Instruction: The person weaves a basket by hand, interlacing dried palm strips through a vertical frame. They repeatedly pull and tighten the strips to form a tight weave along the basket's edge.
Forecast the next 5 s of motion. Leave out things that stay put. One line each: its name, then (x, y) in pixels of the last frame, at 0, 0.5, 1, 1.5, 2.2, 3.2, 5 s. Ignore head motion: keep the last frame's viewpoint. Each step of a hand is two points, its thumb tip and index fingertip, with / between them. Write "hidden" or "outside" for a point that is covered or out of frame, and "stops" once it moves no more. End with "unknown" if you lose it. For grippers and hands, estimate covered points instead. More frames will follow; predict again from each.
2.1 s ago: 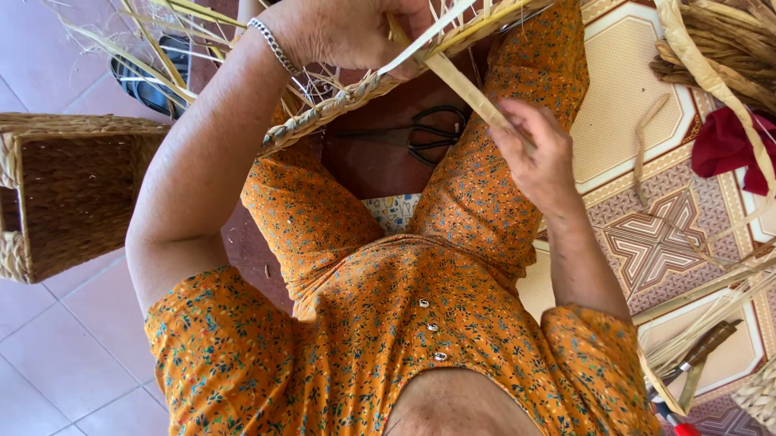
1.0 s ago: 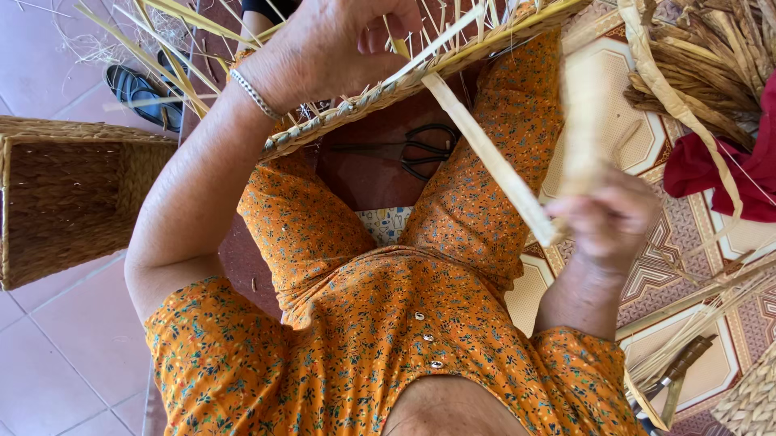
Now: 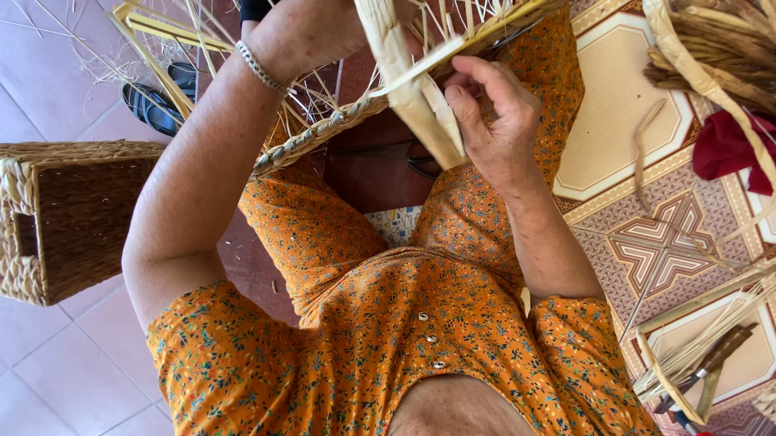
partly woven basket on a frame: (364, 97) (369, 100) (371, 102) (366, 104) (372, 99) (371, 102) (384, 97)
flat dried palm weaving strip: (412, 97) (405, 120) (413, 122) (392, 131) (405, 128) (519, 121) (481, 122)
left hand: (392, 20)/(396, 11) (413, 58)/(414, 38) (412, 49)/(406, 26) (424, 56)/(416, 41) (419, 53)/(402, 29) (410, 84)/(439, 64) (418, 70)/(420, 6)
right hand: (450, 86)/(457, 64) (454, 78)/(457, 69) (449, 69)/(464, 65) (436, 73)/(450, 75) (436, 76)/(456, 68) (604, 183)/(614, 170) (489, 145)/(499, 179)

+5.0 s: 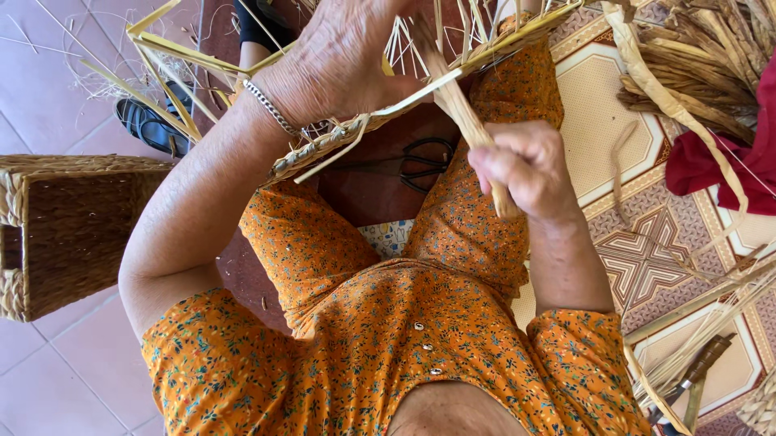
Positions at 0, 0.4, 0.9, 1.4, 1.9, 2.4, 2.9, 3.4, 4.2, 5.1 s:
flat dried palm weaving strip: (473, 131) (433, 107) (456, 105) (435, 109) (445, 108) (501, 129) (501, 117) (484, 99) (588, 155) (439, 119)
left hand: (413, 82)/(416, 23) (408, 61)/(416, 54) (410, 85)/(417, 66) (413, 82)/(417, 45) (406, 69)/(414, 47) (408, 96)/(445, 63) (420, 101)/(432, 63) (413, 106)/(429, 67) (417, 46)/(437, 37) (410, 57)/(443, 37)
right hand: (480, 152)/(490, 185) (460, 103)/(452, 97) (432, 98)/(440, 89) (432, 90)/(446, 85) (514, 143)/(517, 144) (569, 186)/(571, 182) (552, 151)/(570, 117) (472, 90)/(491, 103) (680, 208)/(658, 183) (479, 94)/(460, 104)

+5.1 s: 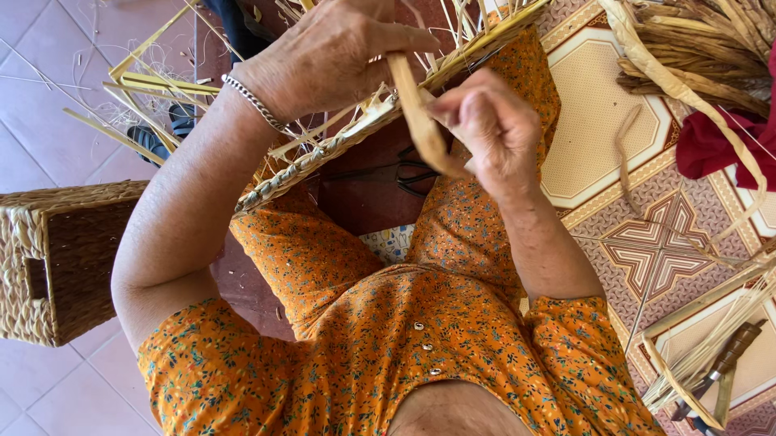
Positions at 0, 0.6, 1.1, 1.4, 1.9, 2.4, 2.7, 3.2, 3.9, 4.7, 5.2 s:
flat dried palm weaving strip: (424, 127) (383, 110) (439, 105) (426, 99) (427, 98) (449, 92) (479, 101) (508, 122) (484, 96) (544, 144) (495, 138)
left hand: (392, 69)/(423, 47) (404, 61)/(410, 44) (413, 73)/(405, 61) (412, 73)/(408, 58) (411, 77)/(409, 63) (416, 75)/(433, 48) (413, 86)/(442, 53) (427, 6)/(429, 35) (418, 101)/(424, 68) (425, 58)/(433, 49) (429, 51)/(431, 35)
right hand: (460, 100)/(444, 111) (437, 95)/(443, 84) (412, 92)/(438, 76) (413, 88)/(438, 73) (417, 89)/(434, 82) (522, 135)/(522, 138) (561, 142)/(561, 142) (594, 166)/(595, 162) (463, 85)/(482, 94) (619, 179)/(610, 153) (514, 176)/(519, 183)

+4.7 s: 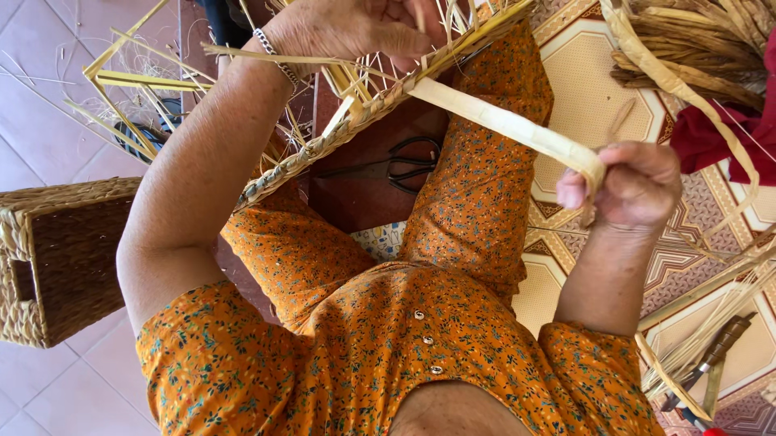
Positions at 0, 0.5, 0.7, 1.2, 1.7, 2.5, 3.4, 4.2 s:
partly woven basket on a frame: (370, 103) (371, 101) (376, 102) (350, 137) stops
flat dried palm weaving strip: (546, 139) (497, 134) (524, 119) (543, 179) (478, 192) (480, 192) (465, 179) (448, 112)
left hand: (425, 50)/(432, 42) (429, 43)/(431, 27) (406, 32)/(400, 25) (404, 225)/(397, 200) (478, 199)/(480, 196) (428, 182)/(429, 180) (471, 261)/(469, 250) (341, 36)/(355, 33)
right hand: (622, 175)/(614, 149) (516, 173)/(522, 180) (530, 155)/(522, 151) (556, 222)/(561, 214) (512, 206)/(514, 198) (546, 162)/(538, 164) (467, 216)/(467, 200) (463, 128)/(458, 148)

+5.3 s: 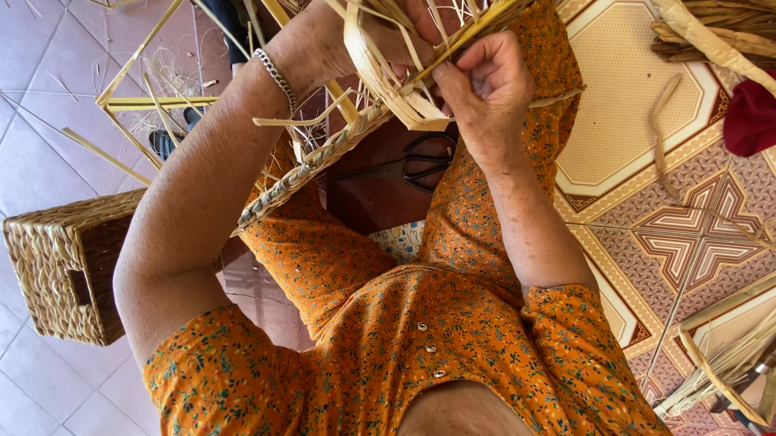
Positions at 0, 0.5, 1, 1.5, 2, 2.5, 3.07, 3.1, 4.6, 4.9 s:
partly woven basket on a frame: (364, 119) (367, 117) (370, 111) (372, 106) (380, 108) (376, 103) (375, 97) (377, 95) (370, 114) (357, 118)
flat dried palm weaving strip: (382, 79) (379, 87) (419, 71) (500, 76) (483, 73) (474, 79) (503, 87) (503, 87) (467, 98) (470, 105)
left hand: (415, 59)/(424, 45) (412, 69)/(425, 51) (420, 66)/(433, 47) (434, 63)/(438, 61) (433, 38)/(435, 56) (403, 39)/(411, 24) (382, 120)/(367, 80) (388, 119)/(371, 78) (346, 114)/(316, 89) (404, 131)/(410, 110)
right hand: (444, 61)/(464, 61) (446, 69)/(457, 60) (511, 79)/(511, 83) (576, 81)/(580, 58) (475, 68)/(505, 73) (456, 75)/(474, 69) outside outside (466, 107)/(484, 106) (474, 112)/(486, 116)

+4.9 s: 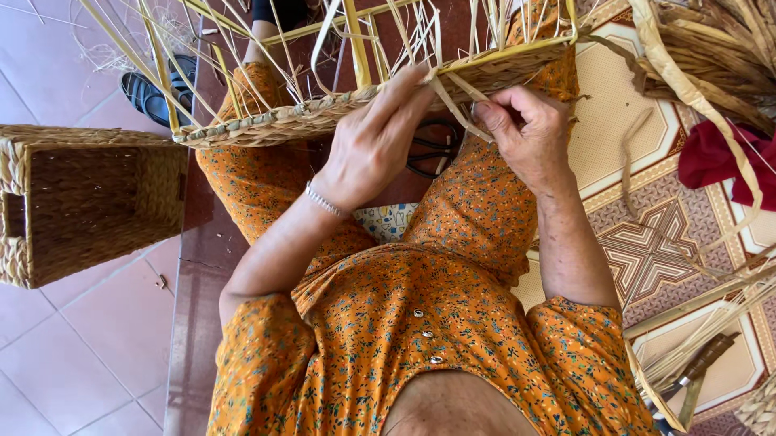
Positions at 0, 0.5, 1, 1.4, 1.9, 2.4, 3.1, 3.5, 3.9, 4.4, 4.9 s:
partly woven basket on a frame: (364, 91) (369, 80) (378, 91) (387, 94) (386, 100) (380, 94) (388, 92) (387, 91) (391, 94) (394, 101) (392, 91)
flat dried palm weaving strip: (475, 94) (470, 115) (540, 185) (492, 111) (478, 69) (428, 85) (457, 78) (440, 93) (450, 83) (477, 125) (480, 98)
left hand: (410, 111)/(420, 90) (421, 84)/(434, 61) (445, 52)/(443, 43) (464, 72)/(457, 23) (445, 19)/(441, 7) (426, 33)/(426, 23) (449, 56)/(452, 29) (460, 65)/(464, 50) (463, 59)/(471, 47) (436, 87)/(462, 62) (452, 87)/(452, 57)
right hand: (479, 102)/(490, 108) (482, 132)/(485, 140) (563, 221)/(548, 198) (507, 128)/(505, 158) (517, 60)/(498, 68) (461, 88)/(460, 80) (465, 70)/(480, 74) (461, 75)/(479, 76) (477, 110)/(482, 116) (495, 194)/(504, 185) (490, 113)/(495, 118)

